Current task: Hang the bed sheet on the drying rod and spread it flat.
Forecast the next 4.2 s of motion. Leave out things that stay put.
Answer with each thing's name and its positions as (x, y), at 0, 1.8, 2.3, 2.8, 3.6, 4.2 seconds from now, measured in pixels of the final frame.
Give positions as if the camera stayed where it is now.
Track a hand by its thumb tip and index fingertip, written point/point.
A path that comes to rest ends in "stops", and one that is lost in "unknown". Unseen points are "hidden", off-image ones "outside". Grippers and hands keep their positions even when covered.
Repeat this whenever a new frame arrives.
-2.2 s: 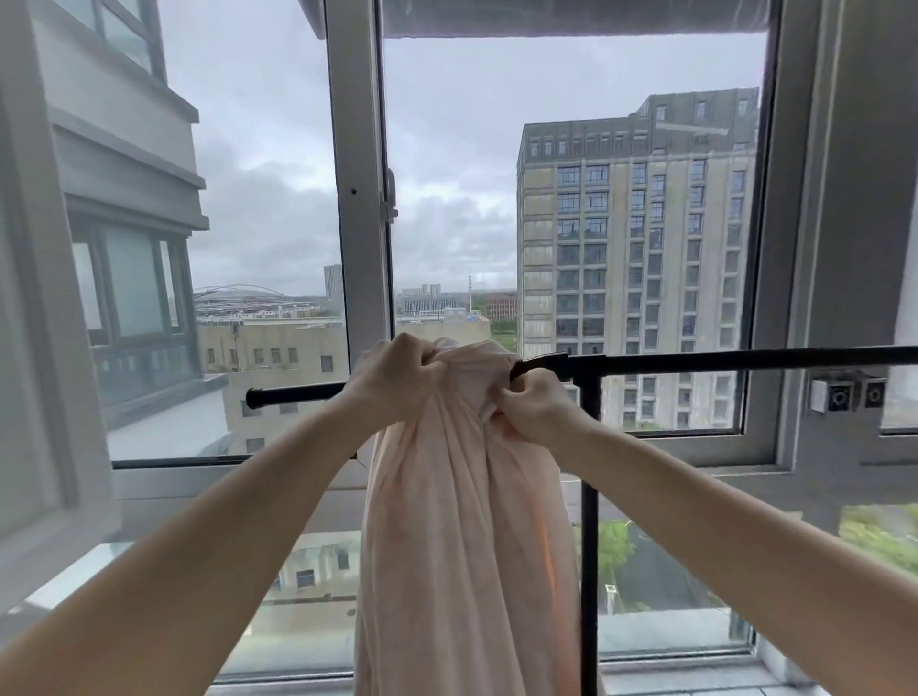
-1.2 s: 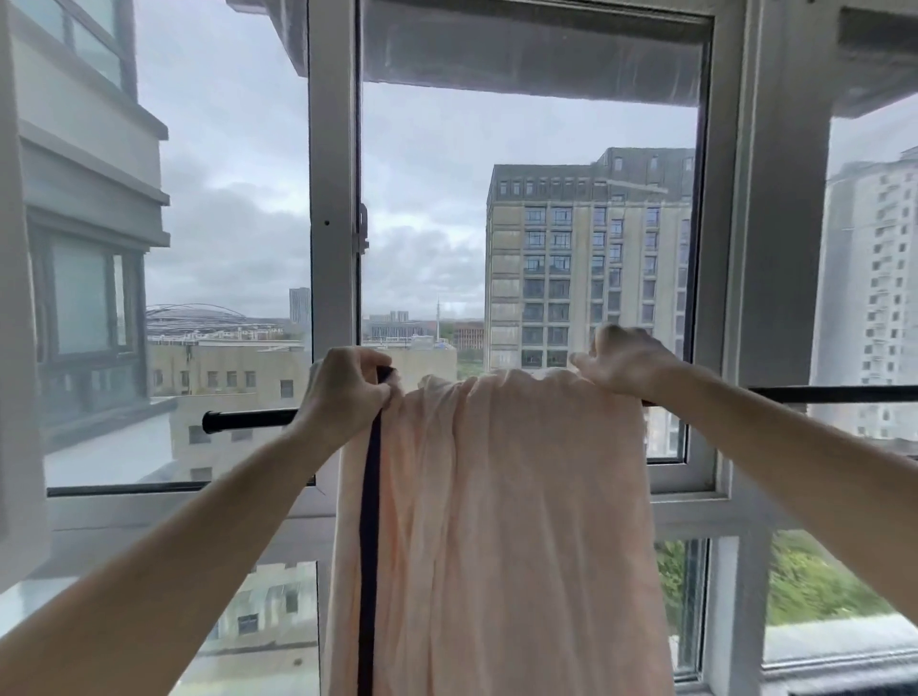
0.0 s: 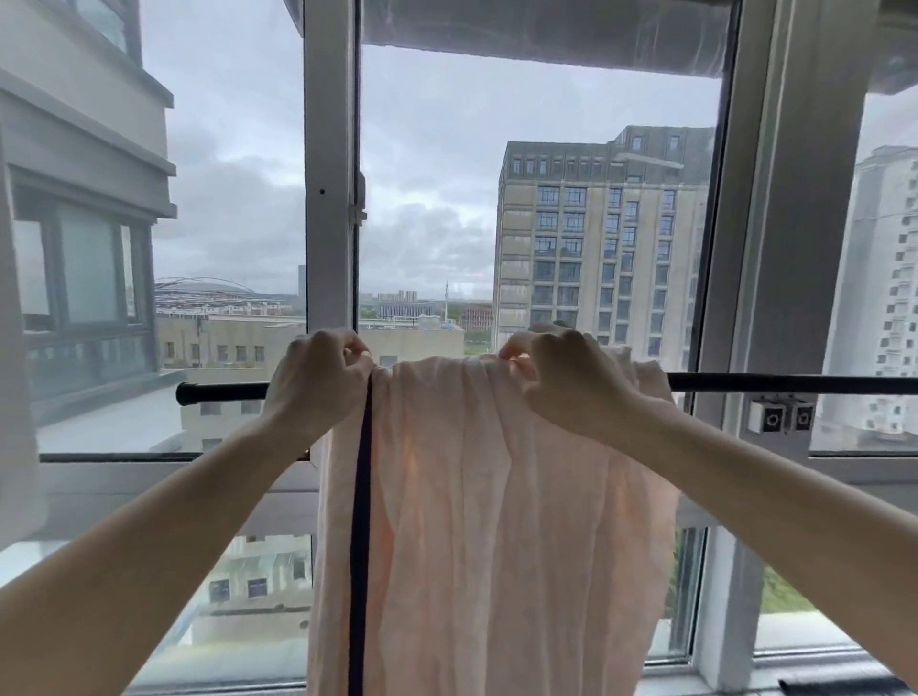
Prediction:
pale pink bed sheet: (491, 531) (298, 540) (299, 532) (287, 558) (339, 579) (332, 600)
right hand: (512, 359)/(503, 354) (283, 426)/(325, 429) (330, 322)/(308, 307) (195, 454)/(203, 437) (210, 603)/(273, 572) (249, 647)/(299, 621)

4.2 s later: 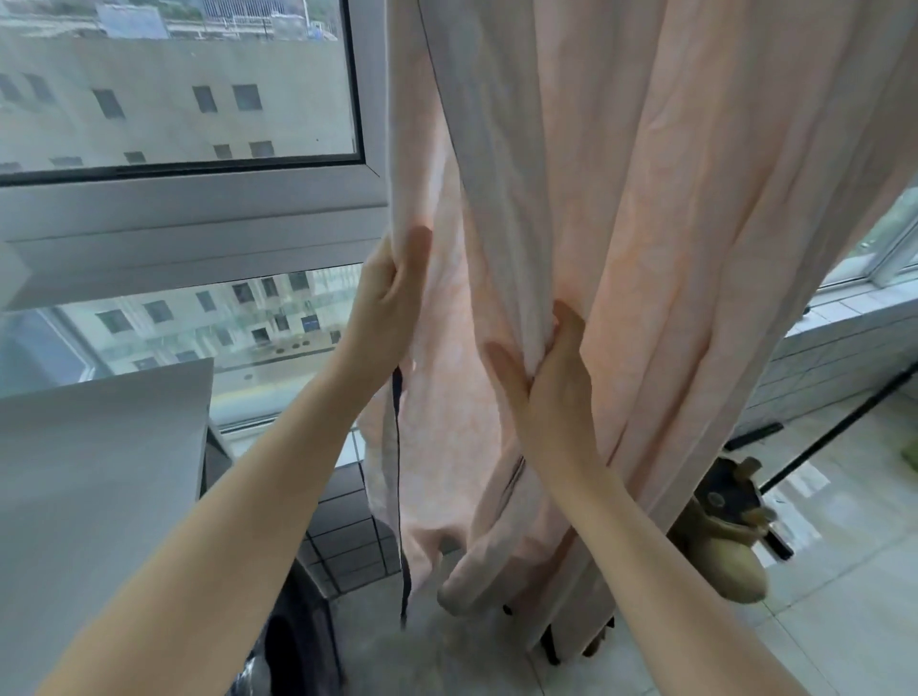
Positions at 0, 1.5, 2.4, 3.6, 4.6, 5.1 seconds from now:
pale pink bed sheet: (610, 273) (605, 287) (611, 264) (706, 149) (699, 124) (734, 119)
left hand: (426, 231)/(436, 271) (412, 448)/(416, 463) (411, 316)/(401, 315) outside outside outside
right hand: (497, 340)/(531, 310) (459, 434)/(463, 433) (453, 369)/(463, 380) outside outside outside

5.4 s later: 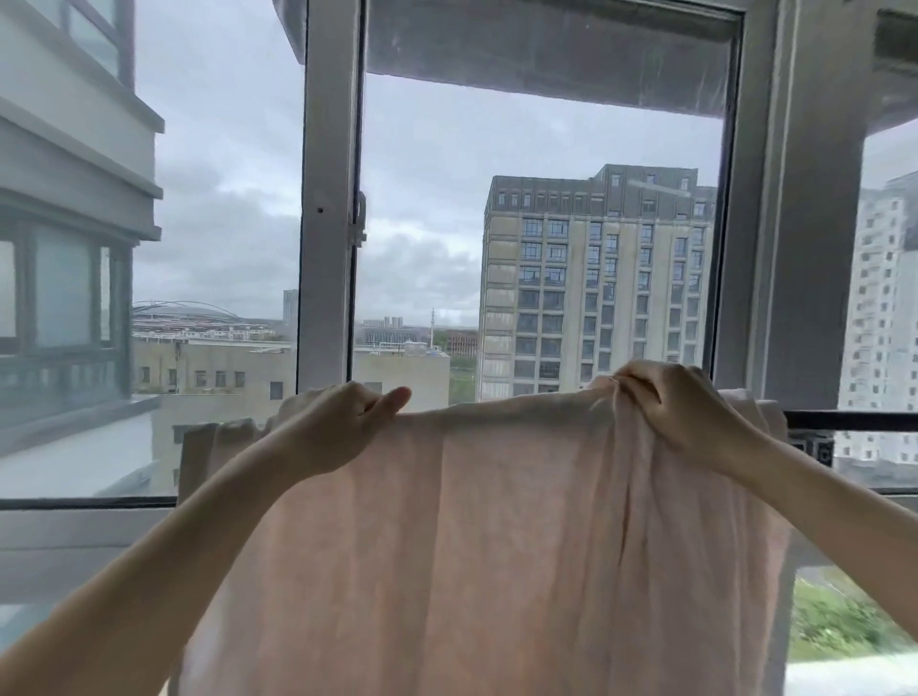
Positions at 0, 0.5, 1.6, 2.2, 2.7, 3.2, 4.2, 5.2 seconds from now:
pale pink bed sheet: (488, 552) (510, 570) (535, 563) (513, 550) (531, 560) (591, 601) (654, 608) (674, 618)
left hand: (408, 391)/(353, 433) (407, 394)/(347, 436) (506, 417)/(492, 416) (609, 414)/(595, 407) (617, 404)/(593, 412) (627, 401)/(597, 418) (622, 404)/(595, 423) (634, 406)/(603, 427)
right hand: (622, 383)/(609, 388) (525, 387)/(528, 396) (674, 373)/(668, 387) (684, 377)/(674, 400) (686, 442)/(673, 391) (715, 480)/(736, 404) (759, 431)/(727, 389) (892, 442)/(891, 466)

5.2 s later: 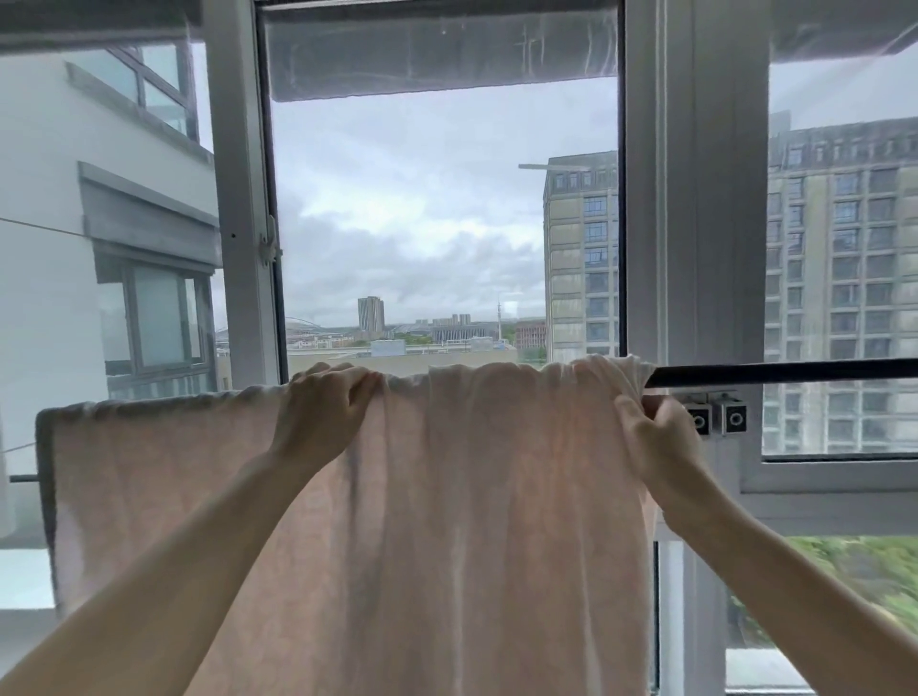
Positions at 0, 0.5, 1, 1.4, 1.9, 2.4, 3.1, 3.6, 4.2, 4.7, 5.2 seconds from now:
pale pink bed sheet: (366, 538) (334, 539) (348, 538) (380, 527) (345, 532) (317, 525) (373, 520) (395, 521) (390, 528) (430, 528) (483, 531)
left hand: (373, 375)/(370, 394) (365, 376)/(362, 399) (368, 376)/(363, 395) (375, 372)/(368, 398) (387, 366)/(385, 390) (433, 373)/(451, 371) (426, 365)/(437, 369) (444, 371)/(448, 376) (446, 376)/(452, 372) (507, 385)/(526, 369) (528, 366)/(522, 365)
right hand: (613, 393)/(619, 416) (470, 403)/(508, 394) (534, 342)/(539, 304) (596, 355)/(578, 371) (519, 362)/(520, 381) (459, 362)/(463, 377) (582, 282)/(612, 337) (616, 351)/(642, 341) (583, 359)/(580, 378) (586, 350)/(581, 369) (654, 401)/(635, 365)

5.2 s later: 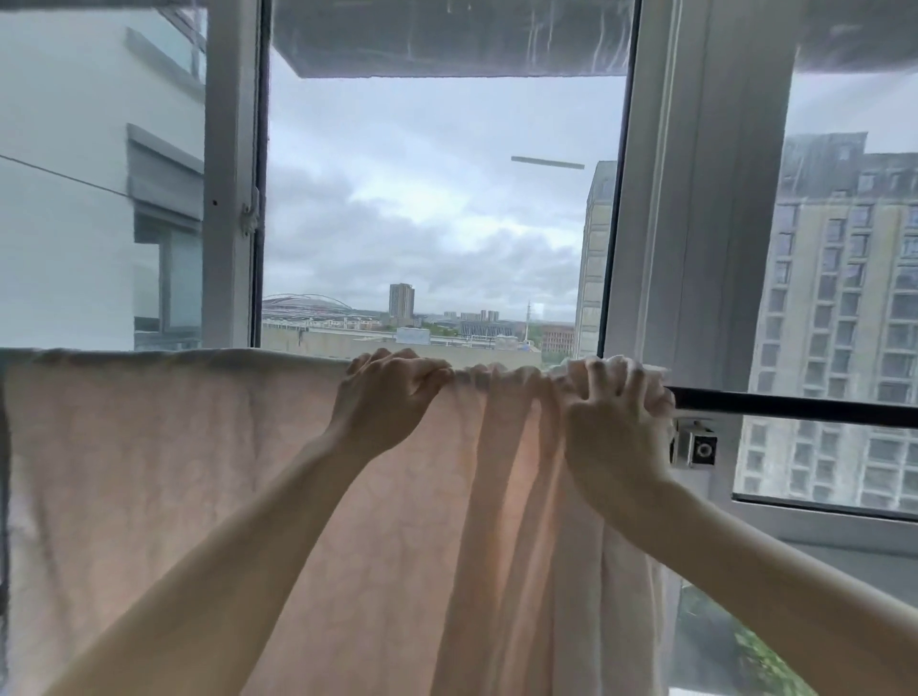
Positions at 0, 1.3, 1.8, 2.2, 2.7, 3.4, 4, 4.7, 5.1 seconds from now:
pale pink bed sheet: (366, 531) (440, 544) (450, 555) (446, 554) (451, 550) (470, 536) (548, 538) (568, 546) (564, 546)
left hand: (445, 365)/(448, 363) (436, 359)/(424, 387) (572, 400)/(566, 382) (491, 395)/(492, 395) (421, 388)/(428, 393) (610, 385)/(603, 395) (586, 390)/(583, 397) (621, 406)/(614, 402) (603, 381)/(601, 388)
right hand: (575, 419)/(565, 378) (670, 363)/(662, 378) (665, 433)/(639, 398) (682, 404)/(678, 388) (760, 383)/(744, 388) (723, 363)/(766, 414) outside (751, 368)/(733, 377) (787, 379)/(761, 383)

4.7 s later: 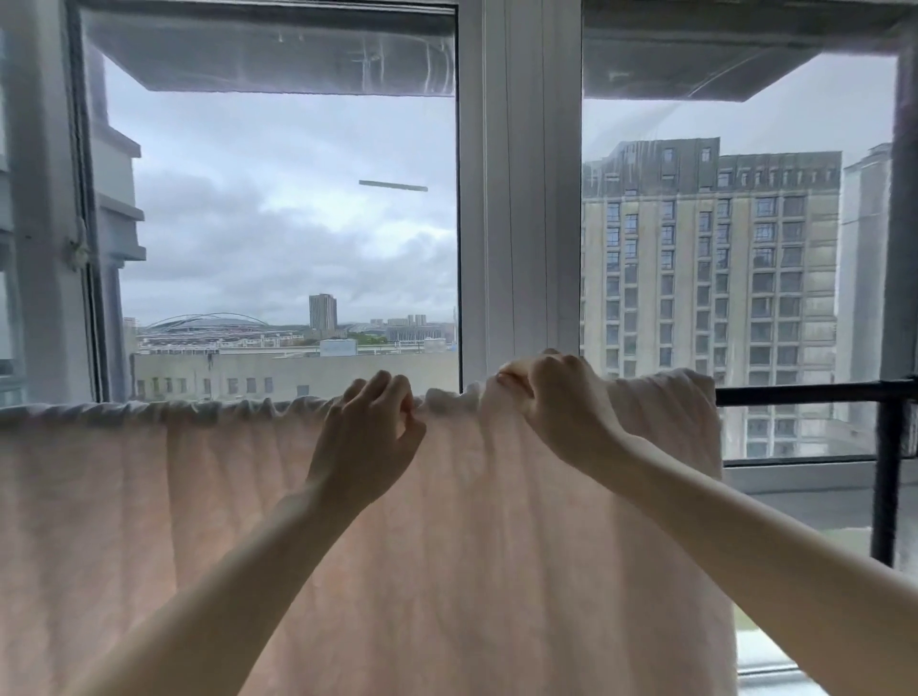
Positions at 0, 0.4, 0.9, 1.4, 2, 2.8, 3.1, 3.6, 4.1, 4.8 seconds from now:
pale pink bed sheet: (359, 545) (358, 545) (352, 541) (367, 533) (370, 526) (495, 555) (521, 556) (525, 542) (509, 527) (493, 533)
left hand: (412, 415)/(404, 413) (397, 395)/(399, 400) (434, 393)/(439, 384) (420, 384)/(419, 399) (489, 399)/(484, 397) (547, 398)/(549, 384) (650, 403)/(642, 380) (663, 410)/(648, 383) (683, 387)/(635, 399) (613, 373)/(606, 380)
right hand: (503, 372)/(497, 380) (532, 377)/(523, 382) (504, 359)/(507, 375) (567, 385)/(568, 402) (553, 376)/(552, 397) (703, 379)/(688, 389) (755, 390)/(719, 363) (752, 402)/(772, 413) (691, 346)/(679, 368) (659, 390)/(653, 382)

